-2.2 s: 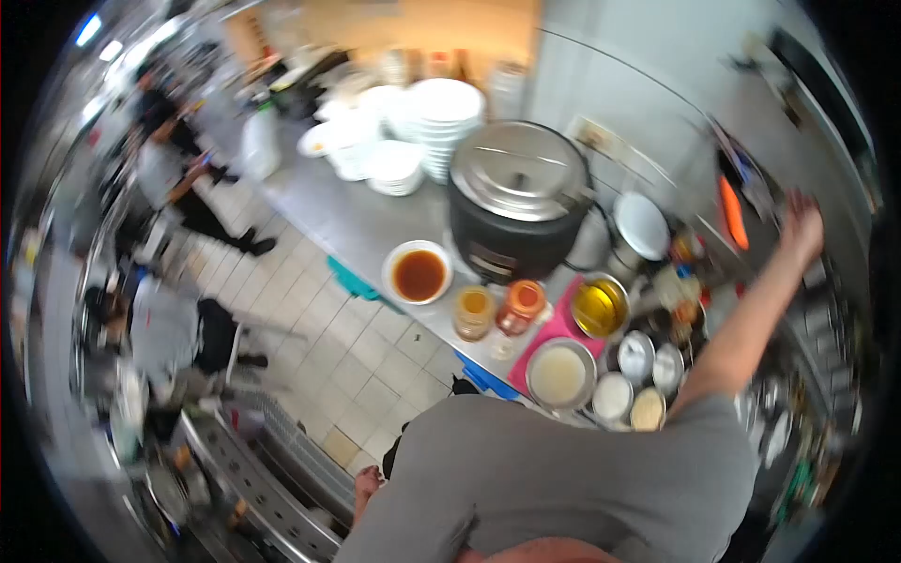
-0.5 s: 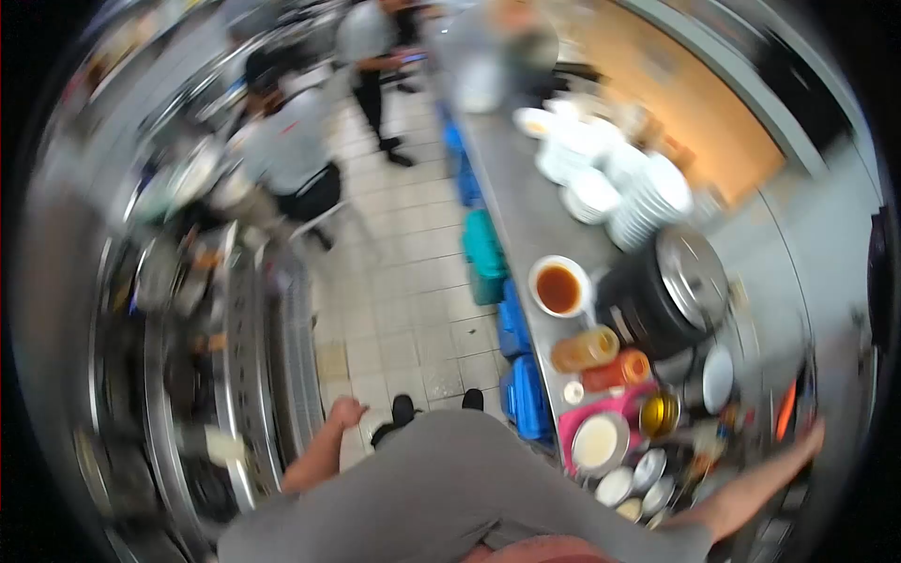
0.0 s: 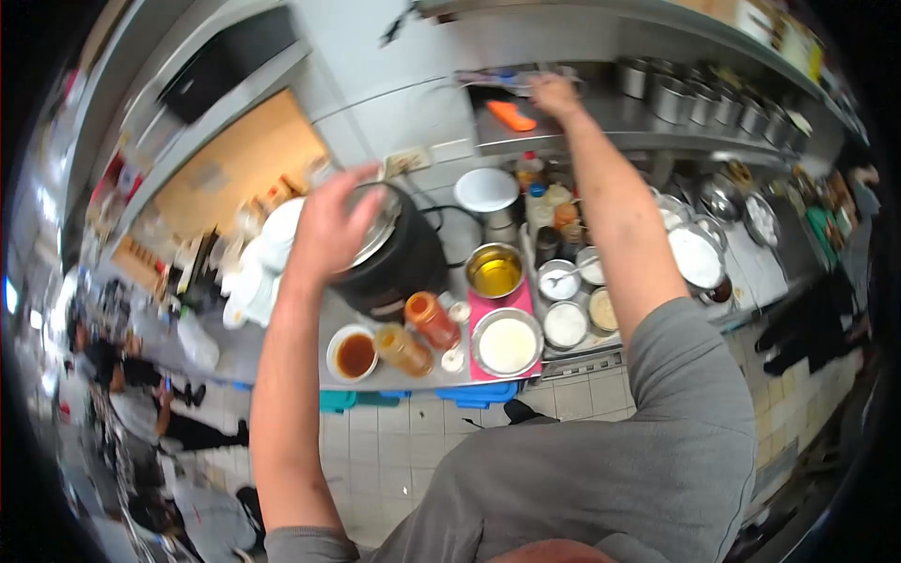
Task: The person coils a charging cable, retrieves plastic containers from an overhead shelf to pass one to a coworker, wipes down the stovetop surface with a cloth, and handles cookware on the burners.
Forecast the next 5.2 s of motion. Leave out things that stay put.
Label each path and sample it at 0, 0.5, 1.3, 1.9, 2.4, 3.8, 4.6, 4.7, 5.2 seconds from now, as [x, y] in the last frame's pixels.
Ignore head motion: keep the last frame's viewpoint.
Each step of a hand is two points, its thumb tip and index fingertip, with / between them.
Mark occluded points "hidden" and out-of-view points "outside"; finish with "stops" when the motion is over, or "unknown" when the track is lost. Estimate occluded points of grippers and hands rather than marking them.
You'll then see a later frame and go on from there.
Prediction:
white charger with cable: [552, 77] [557, 79] [522, 89] [491, 73] [504, 75] [614, 118] outside outside outside
left hand: [376, 192]/[373, 169] [501, 81]/[497, 78] [446, 75]/[446, 74] [448, 74]/[446, 74] [401, 66]/[397, 68] [360, 306]/[342, 282] outside outside outside
right hand: [528, 77]/[533, 87] [561, 90]/[559, 94] [550, 89]/[551, 95] [495, 78]/[494, 79] [500, 76]/[501, 76] [610, 82]/[609, 74] outside outside outside

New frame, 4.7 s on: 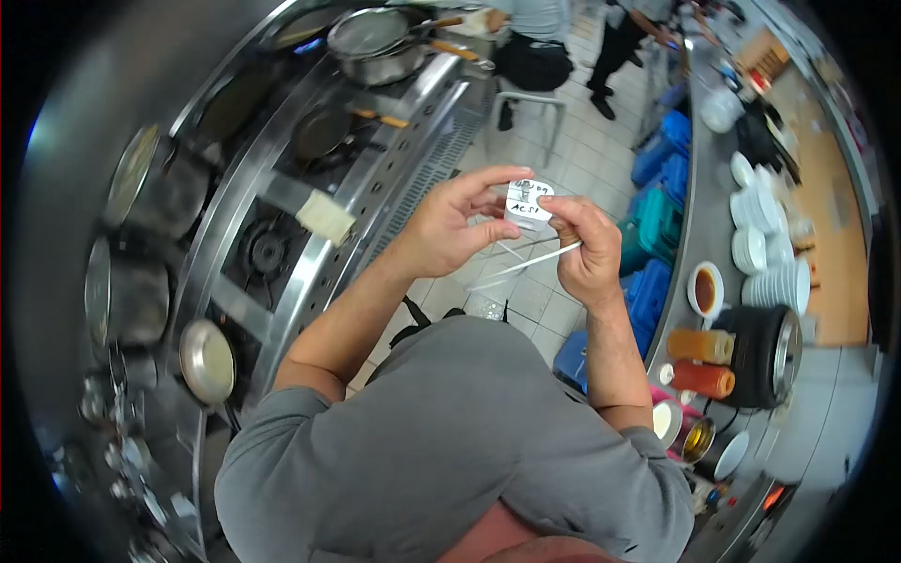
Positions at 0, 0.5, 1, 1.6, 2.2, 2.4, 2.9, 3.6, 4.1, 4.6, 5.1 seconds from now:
white charger with cable: [529, 208] [492, 261] [403, 358] [272, 498] [352, 492] [345, 473] [319, 486] hidden outside [343, 513] [339, 452]
left hand: [516, 232]/[523, 160] [487, 291]/[465, 256] [387, 353]/[399, 354] [230, 489]/[218, 463] [327, 486]/[343, 455] [326, 488]/[345, 472] [271, 464]/[294, 461] unknown
right hand: [558, 216]/[547, 200] [510, 248]/[493, 244] [539, 251]/[525, 247] [493, 374]/[489, 360] [276, 426]/[265, 416] [324, 357]/[306, 342] [412, 445]/[344, 409] unknown

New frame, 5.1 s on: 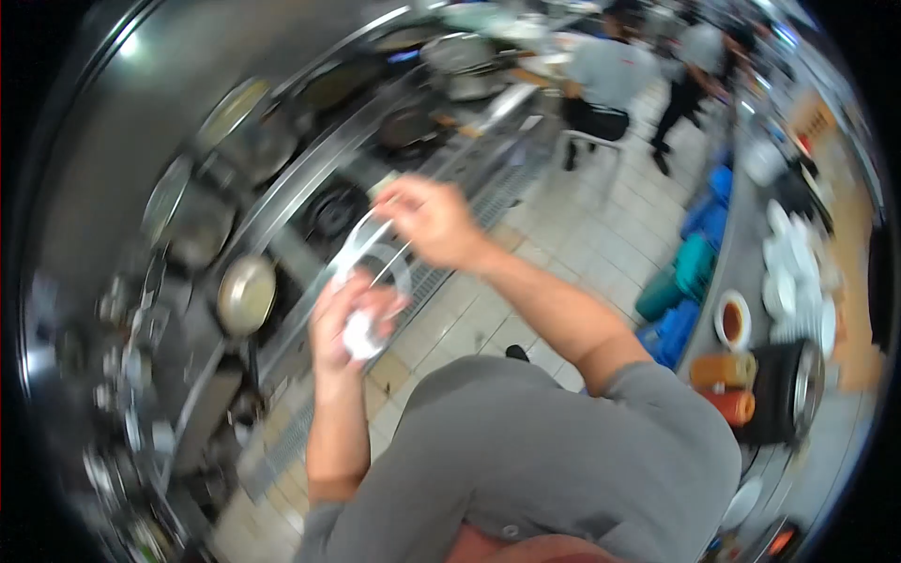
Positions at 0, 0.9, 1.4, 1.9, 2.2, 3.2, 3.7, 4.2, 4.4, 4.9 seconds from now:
white charger with cable: [366, 296] [352, 303] [360, 318] [350, 310] [377, 343] [385, 349] [372, 334] [395, 321] [415, 314] [529, 252]
left hand: [344, 274]/[363, 268] [368, 304]/[366, 285] [382, 326]/[368, 293] [375, 321]/[349, 285] [373, 337]/[388, 321] [387, 345]/[397, 347] [351, 318]/[367, 325] [382, 307]/[398, 311] [408, 297]/[422, 301] [538, 236]/[544, 245]
right hand: [383, 216]/[379, 212] [400, 334]/[388, 319] [410, 353]/[398, 340] [407, 350]/[381, 330] [383, 293]/[383, 292] [413, 299]/[411, 296] [467, 271]/[470, 247] [434, 319]/[428, 316] [444, 299]/[446, 262] [546, 261]/[532, 255]

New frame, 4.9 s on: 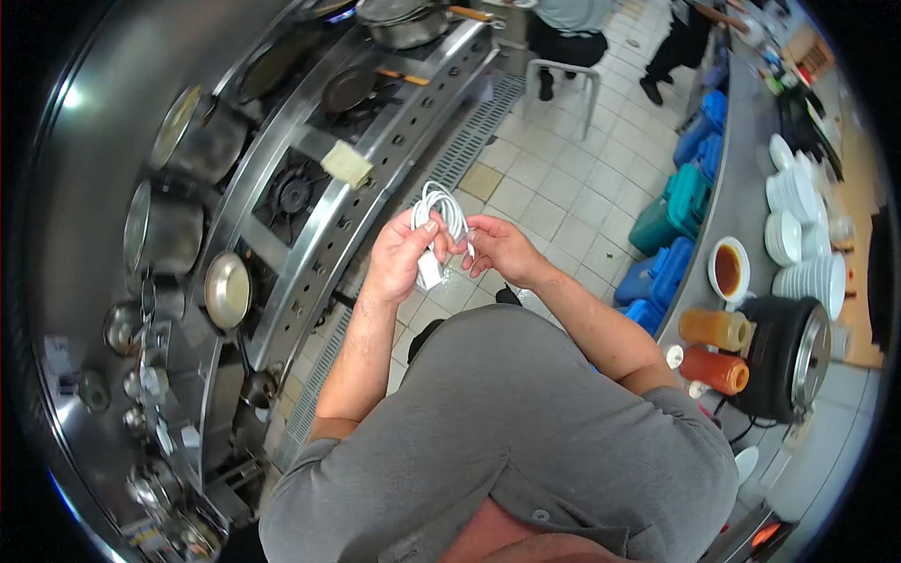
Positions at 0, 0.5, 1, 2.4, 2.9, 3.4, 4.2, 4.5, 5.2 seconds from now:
white charger with cable: [438, 229] [547, 225] [579, 395] hidden hidden hidden hidden hidden hidden
left hand: [432, 217]/[444, 225] [570, 230]/[568, 240] [616, 387]/[603, 406] unknown
right hand: [470, 231]/[455, 225] [557, 253]/[559, 245] [586, 406]/[615, 393] unknown

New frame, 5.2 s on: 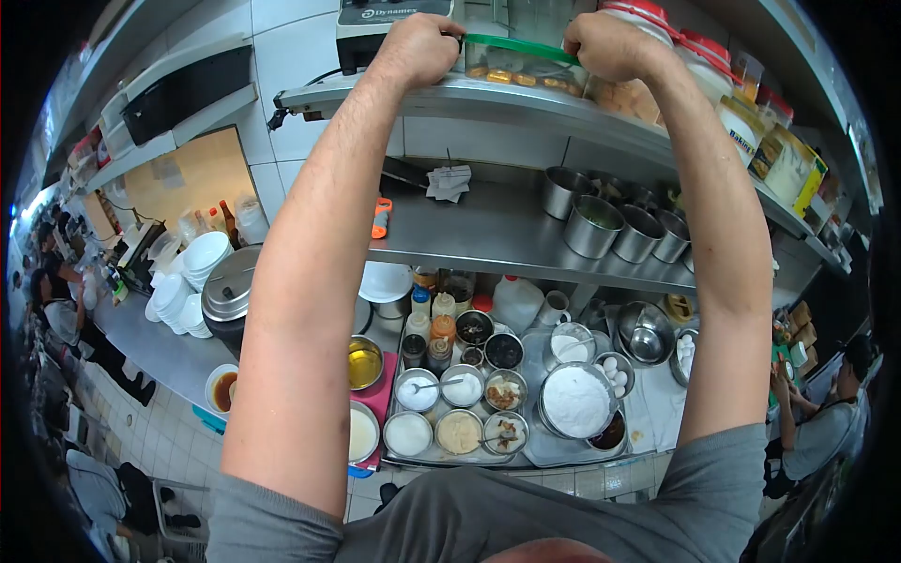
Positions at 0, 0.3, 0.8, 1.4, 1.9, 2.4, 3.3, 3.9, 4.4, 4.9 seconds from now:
left hand: [444, 39]/[459, 27] [456, 24]/[458, 13] unknown
right hand: [591, 63]/[583, 60] [610, 58]/[598, 36] [454, 435]/[470, 443] outside/[314, 562] [327, 550]/[324, 542] [427, 554]/[425, 549] [654, 537]/[653, 534] outside [724, 480]/[724, 480] [865, 261]/[873, 249]

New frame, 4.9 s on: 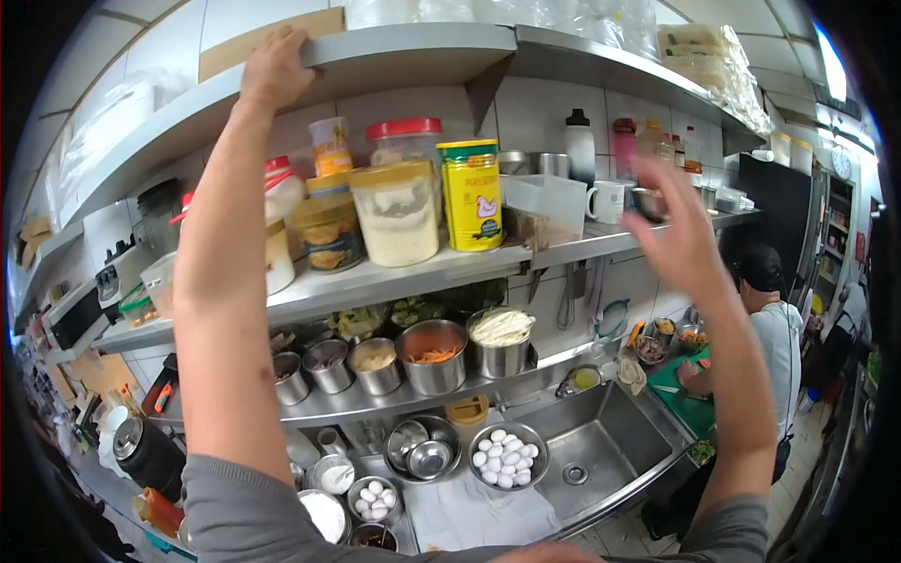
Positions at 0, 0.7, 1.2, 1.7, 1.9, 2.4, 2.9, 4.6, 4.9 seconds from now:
wrapped stack of white plastic containers: [383, 11] [383, 11] [383, 11] [404, 4] [389, 3] [284, 30] [152, 483] hidden hidden
left hand: [312, 68]/[307, 37] [326, 61]/[316, 33] [458, 2]/outside outside outside outside outside/[143, 562] outside unknown
right hand: [632, 214]/[642, 167] [599, 51]/[596, 47] [599, 53]/[596, 48] [605, 54]/[602, 52] [605, 54]/[602, 51] [612, 69]/[616, 46] [588, 544]/[591, 544] outside outside

